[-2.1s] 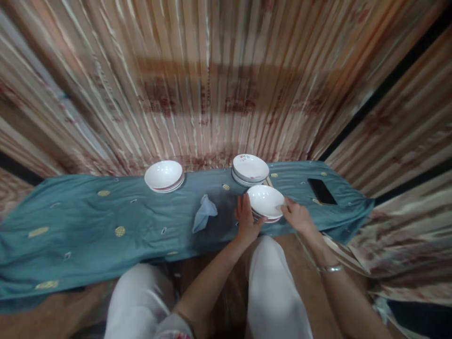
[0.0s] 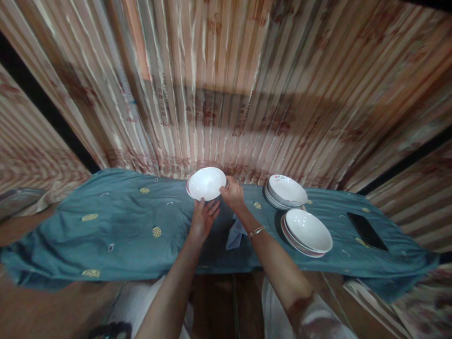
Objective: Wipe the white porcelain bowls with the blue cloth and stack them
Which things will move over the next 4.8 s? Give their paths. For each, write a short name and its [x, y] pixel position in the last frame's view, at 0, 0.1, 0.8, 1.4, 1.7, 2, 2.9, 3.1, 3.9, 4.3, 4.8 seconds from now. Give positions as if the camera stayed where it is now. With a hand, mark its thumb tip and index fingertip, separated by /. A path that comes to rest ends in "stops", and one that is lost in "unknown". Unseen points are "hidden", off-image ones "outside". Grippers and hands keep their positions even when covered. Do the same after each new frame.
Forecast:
white porcelain bowl with red flowers outside: [208, 184] [209, 184] [222, 207] [230, 221] [233, 221] [233, 218] [232, 220] stops
light blue cloth: [235, 234] [235, 234] [232, 237] [236, 221] [229, 238] [220, 226] [226, 230] [221, 229] [228, 230] [223, 217] [234, 215]
left hand: [205, 196]/[202, 193] [206, 196]/[203, 193] [214, 215]/[204, 202] [220, 219]/[217, 209] [218, 215]/[220, 209] [216, 213]/[220, 213] [217, 214]/[220, 211] stops
right hand: [223, 188]/[224, 179] [226, 190]/[227, 180] [235, 228]/[238, 215] [239, 225]/[235, 219] [231, 238]/[225, 236] [220, 220]/[217, 213] [227, 234]/[224, 237] [222, 227]/[217, 226] [230, 236]/[224, 236] [223, 219]/[219, 207] [241, 211]/[242, 207]

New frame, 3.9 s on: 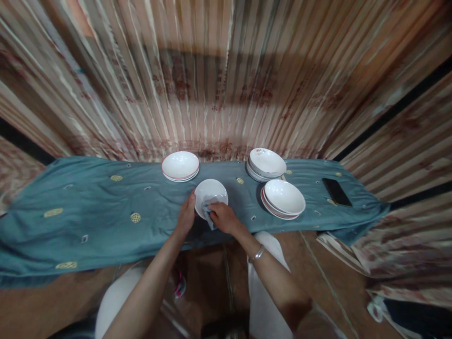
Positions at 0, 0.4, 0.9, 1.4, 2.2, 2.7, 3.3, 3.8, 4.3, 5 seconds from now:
light blue cloth: [209, 208] [201, 196] [215, 193] [210, 192] [208, 206] [215, 194] [216, 206] [221, 188] [209, 182] [216, 191]
left hand: [195, 194]/[200, 190] [194, 194]/[199, 189] [197, 195]/[201, 189] [198, 196]/[200, 189] [197, 196]/[200, 190] [200, 196]/[201, 190] [199, 195]/[201, 190] [203, 195]/[203, 188] stops
right hand: [211, 213]/[206, 214] [201, 198]/[197, 187] [221, 189]/[222, 185] [215, 186]/[216, 183] [212, 217]/[204, 213] [218, 193]/[215, 191] [221, 215]/[214, 215] [225, 186]/[222, 181] [212, 184]/[204, 178] [221, 193]/[215, 190]

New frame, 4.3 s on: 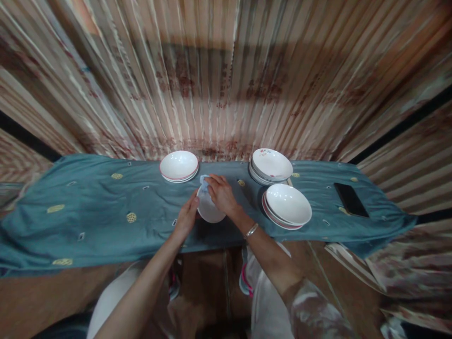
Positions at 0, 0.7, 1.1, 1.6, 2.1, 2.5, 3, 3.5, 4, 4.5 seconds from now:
light blue cloth: [205, 185] [212, 194] [215, 203] [204, 202] [209, 198] [208, 211] [204, 188] [222, 196] [211, 193] [218, 203]
left hand: [198, 196]/[201, 190] [199, 197]/[200, 191] [199, 199]/[199, 192] [197, 198]/[201, 191] [200, 201]/[201, 192] [200, 200]/[200, 193] [206, 201]/[204, 193] [204, 205]/[202, 197] [204, 201]/[206, 198] [198, 203]/[198, 200]
right hand: [209, 186]/[201, 180] [219, 196]/[213, 192] [218, 206]/[218, 210] [201, 204]/[198, 199] [213, 200]/[209, 198] [206, 214]/[203, 216] [210, 191]/[202, 183] [226, 190]/[226, 191] [212, 192]/[208, 188] [223, 197]/[228, 204]

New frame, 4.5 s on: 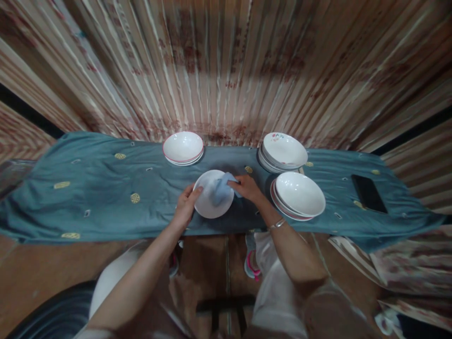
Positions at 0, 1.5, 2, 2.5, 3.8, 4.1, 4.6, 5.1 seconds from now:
white porcelain bowl with red flowers outside: [213, 194] [210, 189] [202, 188] stops
light blue cloth: [222, 188] [226, 186] [235, 179] [238, 175] [219, 183] [201, 181] [200, 174] [215, 181]
left hand: [202, 187]/[202, 184] [195, 184]/[198, 182] [192, 192]/[177, 179] [211, 206]/[216, 203] [190, 184]/[198, 184] [188, 185]/[193, 183] [185, 180]/[195, 179] [186, 183]/[194, 183]
right hand: [228, 182]/[233, 190] [235, 190]/[234, 188] [245, 179]/[247, 176] [247, 173]/[248, 173] [219, 170]/[214, 163] [189, 200]/[186, 180] [199, 188]/[194, 172] [219, 176]/[215, 166]

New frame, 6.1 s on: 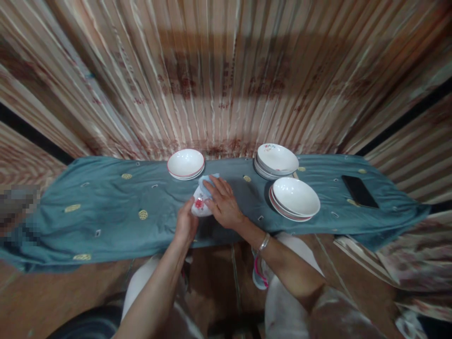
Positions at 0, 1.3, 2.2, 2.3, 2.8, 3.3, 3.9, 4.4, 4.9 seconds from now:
white porcelain bowl with red flowers outside: [206, 197] [199, 203] [203, 203] [208, 199] [215, 196] [211, 196] [204, 197] stops
light blue cloth: [208, 185] [207, 190] [215, 186] [220, 182] [212, 183] [210, 184] [220, 187] [216, 197] [217, 194]
left hand: [196, 195]/[201, 193] [194, 202]/[193, 192] [193, 203]/[194, 197] [198, 201]/[199, 195] [211, 200]/[210, 193] [204, 194]/[203, 195] [192, 193]/[193, 196] [190, 193]/[194, 188] [195, 192]/[197, 188]
right hand: [206, 201]/[203, 183] [204, 204]/[203, 183] [218, 181]/[209, 182] [224, 176]/[213, 178] [213, 197]/[208, 181] [210, 198]/[206, 182] [221, 190]/[217, 181] [206, 214]/[220, 190] [211, 211]/[213, 189]

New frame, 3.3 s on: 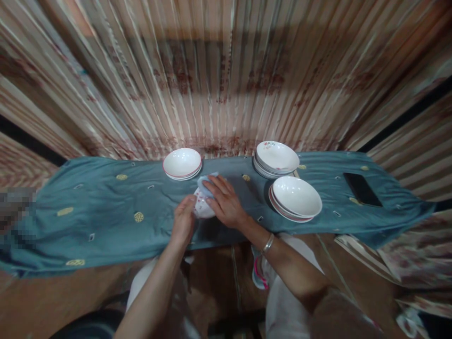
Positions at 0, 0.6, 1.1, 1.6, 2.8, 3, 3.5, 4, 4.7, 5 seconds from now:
white porcelain bowl with red flowers outside: [207, 198] [200, 199] [199, 198] [200, 198] [210, 194] [210, 196] [210, 196] [207, 196] [198, 193] [198, 194]
light blue cloth: [206, 186] [217, 188] [213, 198] [214, 195] [210, 189] [211, 194] [219, 191] [223, 189] [203, 207] [205, 217]
left hand: [199, 196]/[199, 197] [188, 196]/[189, 198] [187, 194]/[191, 189] [191, 194]/[194, 190] [203, 196]/[201, 196] [204, 196]/[204, 197] [201, 196]/[201, 198] [192, 194]/[198, 186] [184, 194]/[192, 185] [185, 193]/[192, 184]
right hand: [207, 200]/[202, 183] [219, 191]/[214, 181] [203, 217]/[217, 191] [208, 213]/[210, 190] [205, 207]/[198, 191] [207, 197]/[201, 182] [221, 177]/[214, 176] [223, 181]/[219, 180] [208, 201]/[219, 192] [206, 214]/[209, 202]

